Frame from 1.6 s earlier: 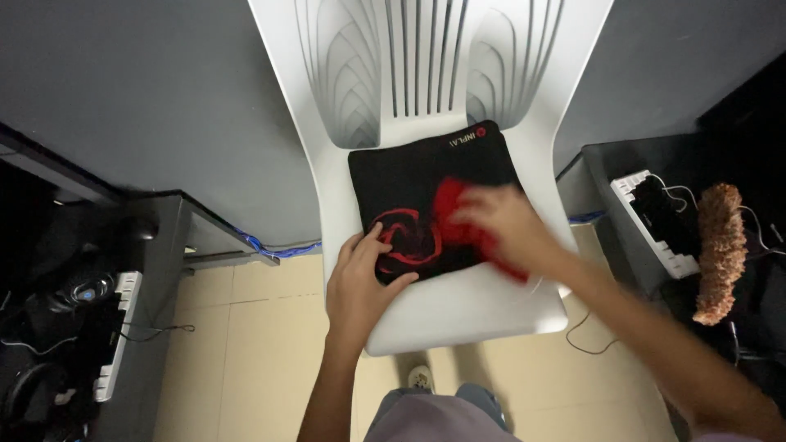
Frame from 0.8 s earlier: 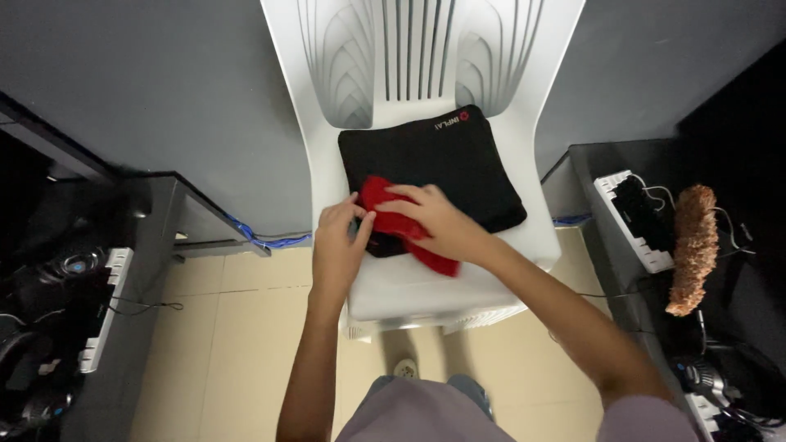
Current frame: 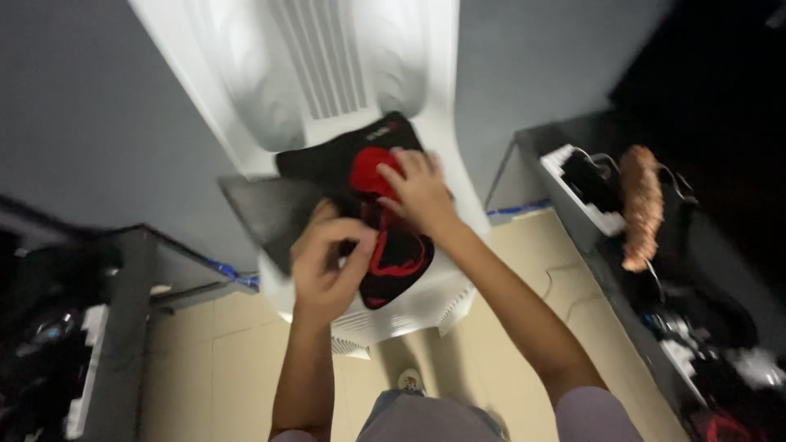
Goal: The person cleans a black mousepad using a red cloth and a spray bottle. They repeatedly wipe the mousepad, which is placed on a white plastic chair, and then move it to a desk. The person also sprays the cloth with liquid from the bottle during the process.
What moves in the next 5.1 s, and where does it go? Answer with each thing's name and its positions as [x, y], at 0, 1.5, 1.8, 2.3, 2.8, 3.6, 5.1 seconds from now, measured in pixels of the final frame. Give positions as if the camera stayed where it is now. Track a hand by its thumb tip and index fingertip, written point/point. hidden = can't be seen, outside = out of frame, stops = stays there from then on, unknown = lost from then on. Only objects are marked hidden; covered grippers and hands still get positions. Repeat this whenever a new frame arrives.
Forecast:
red cloth: [375, 174] hidden hidden [399, 199] [371, 232] [304, 246] [420, 242]
black mousepad with red swirl: [344, 236] outside stops
left hand: [369, 239]/[363, 234] [606, 394]/[622, 385] [543, 390]/[550, 384] [503, 328]/[508, 300] [313, 288]/[279, 256] [338, 296]/[291, 260] [337, 292]/[315, 266]
right hand: [384, 199]/[381, 168] outside [578, 438]/[605, 417] [508, 327]/[516, 288] [370, 255]/[357, 209] [320, 250]/[292, 239] [440, 247]/[416, 232]

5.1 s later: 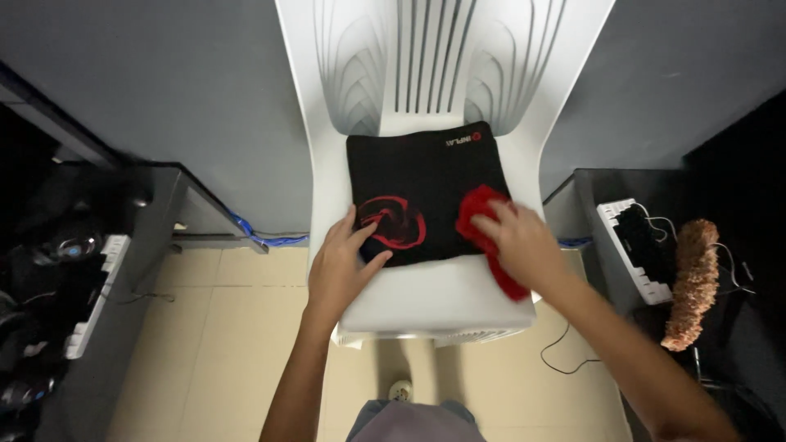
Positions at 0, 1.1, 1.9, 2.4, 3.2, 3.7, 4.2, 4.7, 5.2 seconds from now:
red cloth: [488, 231] [508, 198] [485, 201] [485, 201] [485, 201] [485, 201] [485, 201] [479, 243] [369, 232]
black mousepad with red swirl: [429, 195] [429, 195] [389, 215] [493, 306] outside outside stops
left hand: [388, 256]/[373, 224] [381, 226]/[362, 206] [352, 239]/[350, 203] [440, 336]/[470, 296] outside outside outside [432, 318]/[430, 283] [395, 322]/[343, 248]
right hand: [496, 242]/[477, 220] [506, 212]/[501, 180] [437, 235]/[436, 213] [497, 352]/[491, 321] outside outside outside [487, 283]/[505, 238] [382, 252]/[361, 230]

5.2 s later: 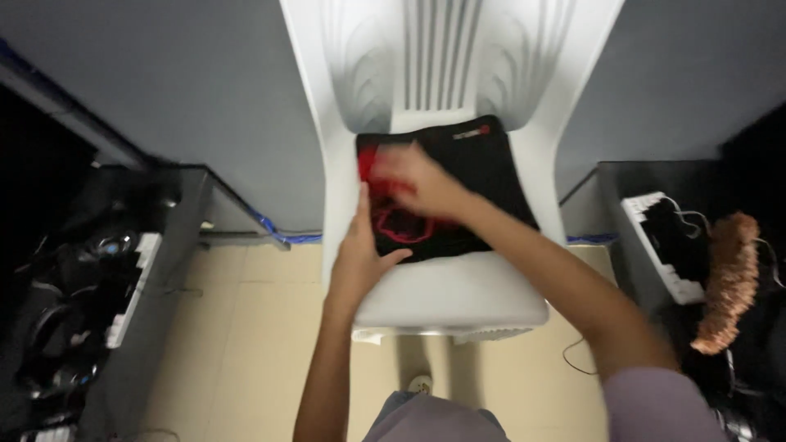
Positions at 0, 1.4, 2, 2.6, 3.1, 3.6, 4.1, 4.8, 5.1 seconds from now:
red cloth: [383, 178] [430, 129] [474, 141] [466, 220] [433, 257] [595, 323] outside stops
black mousepad with red swirl: [445, 190] [445, 190] [445, 190] [445, 190] [445, 190] [441, 170] outside outside outside
left hand: [409, 254]/[357, 183] [386, 229]/[374, 202] [388, 232]/[374, 202] [384, 219]/[374, 197] [366, 216]/[372, 207] [472, 222]/[485, 234] outside outside outside
right hand: [396, 193]/[374, 171] [442, 139]/[430, 122] [490, 157]/[476, 140] [475, 232]/[467, 208] [441, 238]/[428, 217] [482, 253]/[477, 216] outside outside outside

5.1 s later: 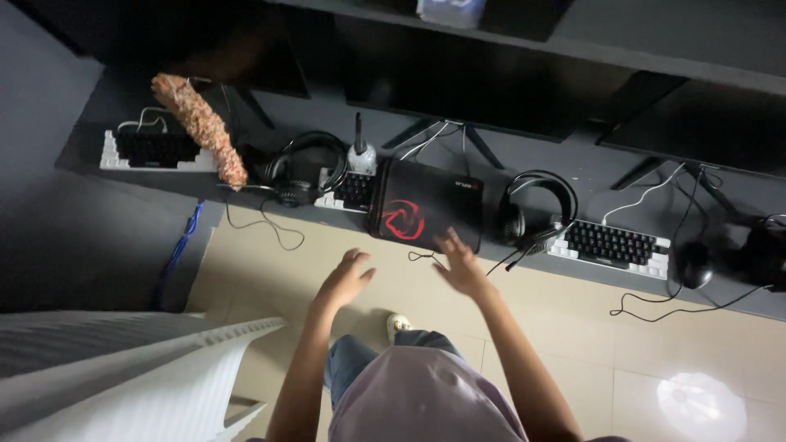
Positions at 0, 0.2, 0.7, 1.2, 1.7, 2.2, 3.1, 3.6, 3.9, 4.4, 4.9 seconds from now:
left hand: [373, 271]/[368, 258] [374, 282]/[370, 268] [212, 345]/[195, 319] outside outside outside outside outside outside outside outside
right hand: [436, 265]/[438, 237] [401, 284]/[400, 252] [225, 343]/[191, 312] outside outside outside outside outside outside outside outside

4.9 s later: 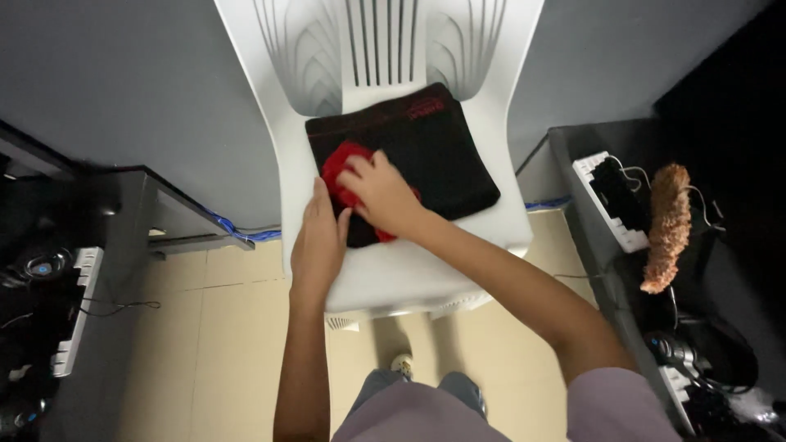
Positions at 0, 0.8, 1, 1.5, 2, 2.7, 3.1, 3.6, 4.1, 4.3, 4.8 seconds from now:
red cloth: [350, 179] [446, 168] [447, 204] [425, 161] [425, 161] [425, 161] [425, 161] [423, 181] [354, 241] [341, 172] [383, 264]
black mousepad with round red logo: [403, 166] [397, 188] [402, 187] [577, 343] outside outside outside hidden hidden hidden hidden
left hand: [348, 211]/[315, 179] [379, 190]/[372, 160] [426, 183]/[425, 155] [614, 350]/[630, 337] outside outside/[584, 433] [591, 410]/[605, 380] [375, 279]/[377, 254] [346, 274]/[307, 219] [344, 279]/[301, 221] [328, 246]/[285, 210]
right hand: [364, 194]/[348, 176] [452, 190]/[445, 158] [451, 198]/[433, 152] [541, 368]/[522, 346] outside outside [579, 412]/[610, 382] [429, 239]/[445, 190] [347, 269]/[350, 252] [331, 201]/[326, 185] [361, 285]/[343, 269]

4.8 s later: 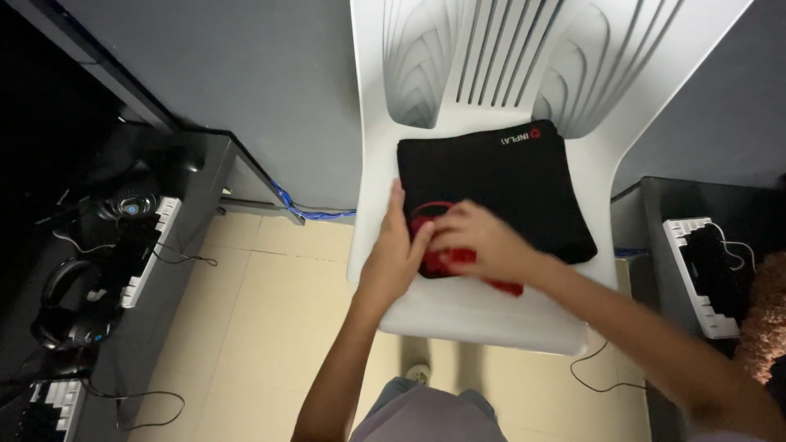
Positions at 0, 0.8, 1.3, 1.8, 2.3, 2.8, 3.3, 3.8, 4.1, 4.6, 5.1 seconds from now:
red cloth: [457, 253] [523, 167] [502, 228] [547, 187] [549, 180] [550, 181] [548, 183] [554, 183] [551, 187] [565, 181] [565, 181]
black mousepad with red swirl: [491, 199] [491, 199] [491, 199] [491, 199] [491, 199] [491, 199] [491, 199] [491, 199] [483, 196] [519, 269] outside
left hand: [429, 224]/[389, 179] [431, 241]/[419, 199] [427, 239]/[408, 204] [435, 236]/[416, 197] [433, 209]/[405, 173] [437, 213]/[420, 184] [437, 212]/[430, 192] [441, 206]/[440, 177] [442, 210]/[444, 194] [527, 292]/[530, 260] outside
right hand: [450, 270]/[436, 251] [506, 175]/[518, 156] [491, 239]/[502, 223] [534, 192]/[546, 170] [538, 193]/[548, 170] [535, 190]/[547, 170] [535, 189]/[546, 168] [537, 189]/[549, 168] [532, 186]/[547, 167] [535, 243]/[532, 220] outside

